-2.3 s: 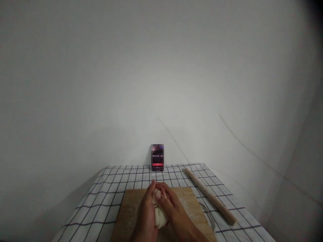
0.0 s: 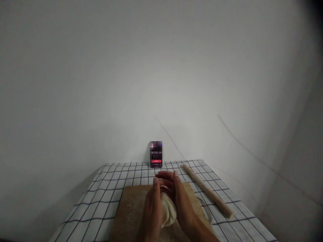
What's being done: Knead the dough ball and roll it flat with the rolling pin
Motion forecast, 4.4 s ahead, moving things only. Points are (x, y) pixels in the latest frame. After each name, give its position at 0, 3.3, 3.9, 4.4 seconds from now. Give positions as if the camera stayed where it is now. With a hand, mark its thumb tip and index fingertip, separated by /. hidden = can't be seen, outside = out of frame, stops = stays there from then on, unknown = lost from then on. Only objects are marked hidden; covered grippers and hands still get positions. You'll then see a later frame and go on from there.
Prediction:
pale dough ball: (168, 210) (168, 201) (162, 202) (158, 201)
left hand: (160, 176)/(169, 186) (166, 181)/(172, 183) (170, 182)/(169, 190) (153, 175)/(162, 183)
right hand: (176, 172)/(158, 177) (173, 178)/(174, 167) (171, 183)/(160, 178) (164, 182)/(153, 180)

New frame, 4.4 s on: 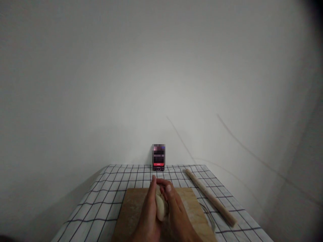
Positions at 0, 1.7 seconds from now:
right hand: (167, 186)/(156, 183) (155, 200)/(159, 178)

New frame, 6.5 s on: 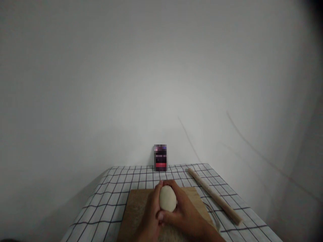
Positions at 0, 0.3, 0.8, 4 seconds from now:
pale dough ball: (168, 199) (166, 197) (167, 189) hidden
left hand: (163, 195)/(160, 184) (158, 186)/(160, 183) (163, 179)/(162, 175) (165, 183)/(166, 175)
right hand: (158, 220)/(160, 192) (159, 214)/(161, 179) (163, 198)/(160, 184) (166, 183)/(165, 174)

